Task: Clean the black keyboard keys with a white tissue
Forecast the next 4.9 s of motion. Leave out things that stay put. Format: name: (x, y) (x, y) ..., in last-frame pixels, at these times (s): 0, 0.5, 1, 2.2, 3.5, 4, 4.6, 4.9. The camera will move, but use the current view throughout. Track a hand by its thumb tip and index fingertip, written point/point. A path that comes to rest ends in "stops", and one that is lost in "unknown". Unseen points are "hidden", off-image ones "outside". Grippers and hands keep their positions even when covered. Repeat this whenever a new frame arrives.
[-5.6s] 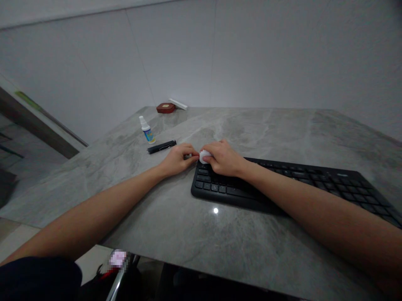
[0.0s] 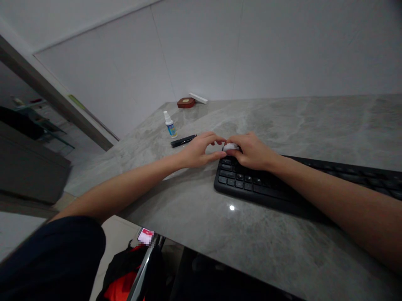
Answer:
left hand: (226, 156)/(228, 145) (227, 152)/(227, 150) (231, 152)/(227, 151) (228, 153)/(227, 152) (228, 153)/(230, 150) (227, 150)/(230, 149) (230, 152)/(232, 151) (230, 152)/(232, 152)

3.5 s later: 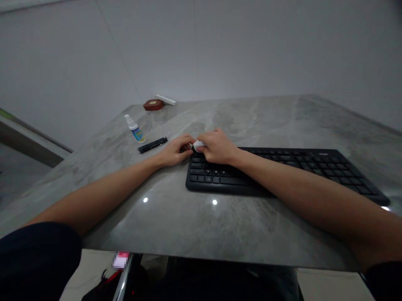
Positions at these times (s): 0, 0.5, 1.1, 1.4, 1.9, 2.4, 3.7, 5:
white tissue: (199, 145) (198, 144) (198, 145) (197, 146) (197, 146) (195, 149) (194, 143) (189, 144)
left hand: (195, 152)/(198, 148) (194, 149)/(197, 148) (197, 150)/(199, 149) (197, 151)/(200, 150) (198, 151)/(198, 152) (195, 151)/(194, 152) (195, 149)/(199, 144) (192, 144)/(192, 143)
right hand: (199, 147)/(199, 147) (198, 147)/(196, 146) (197, 149)/(194, 147) (197, 151)/(195, 147) (198, 151)/(195, 148) (196, 151)/(195, 149) (195, 147)/(191, 139) (203, 136)/(195, 131)

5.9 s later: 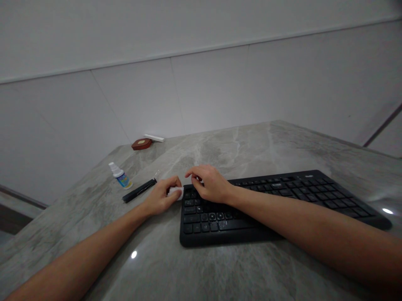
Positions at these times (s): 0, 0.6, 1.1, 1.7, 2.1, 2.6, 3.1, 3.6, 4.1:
white tissue: (178, 192) (179, 196) (180, 187) (182, 191) (181, 186) (186, 190) stops
left hand: (181, 188)/(179, 190) (184, 193)/(178, 197) (184, 187)/(183, 186) (186, 191)/(187, 191) (183, 190)/(183, 182) (185, 188)/(188, 188) (184, 189)/(186, 187) (185, 189)/(188, 189) (181, 184)/(188, 182)
right hand: (194, 180)/(186, 179) (194, 180)/(186, 182) (193, 181)/(186, 183) (194, 187)/(185, 183) (186, 192)/(186, 186) (185, 195)/(189, 192) (185, 194)/(189, 193) (185, 196)/(192, 195) (185, 194)/(188, 192)

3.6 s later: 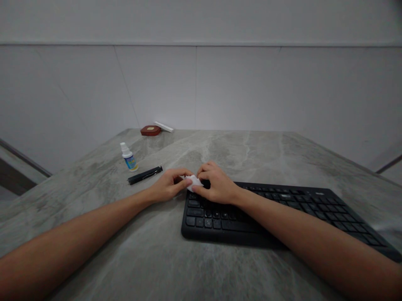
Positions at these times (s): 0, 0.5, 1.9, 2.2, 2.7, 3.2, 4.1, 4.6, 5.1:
white tissue: (194, 182) (194, 180) (196, 172) (195, 174) (193, 180) stops
left hand: (193, 182)/(195, 182) (190, 176)/(196, 175) (191, 173)/(185, 180) (195, 180)/(191, 185) (194, 183)/(198, 176) (185, 172)/(187, 172) (188, 181)/(191, 185) (189, 181)/(192, 186) (188, 187)/(200, 175)
right hand: (192, 188)/(198, 189) (192, 187)/(195, 185) (194, 177)/(199, 179) (195, 179)/(198, 180) (193, 183)/(188, 170) (192, 186)/(193, 183) (194, 185)/(192, 185) stops

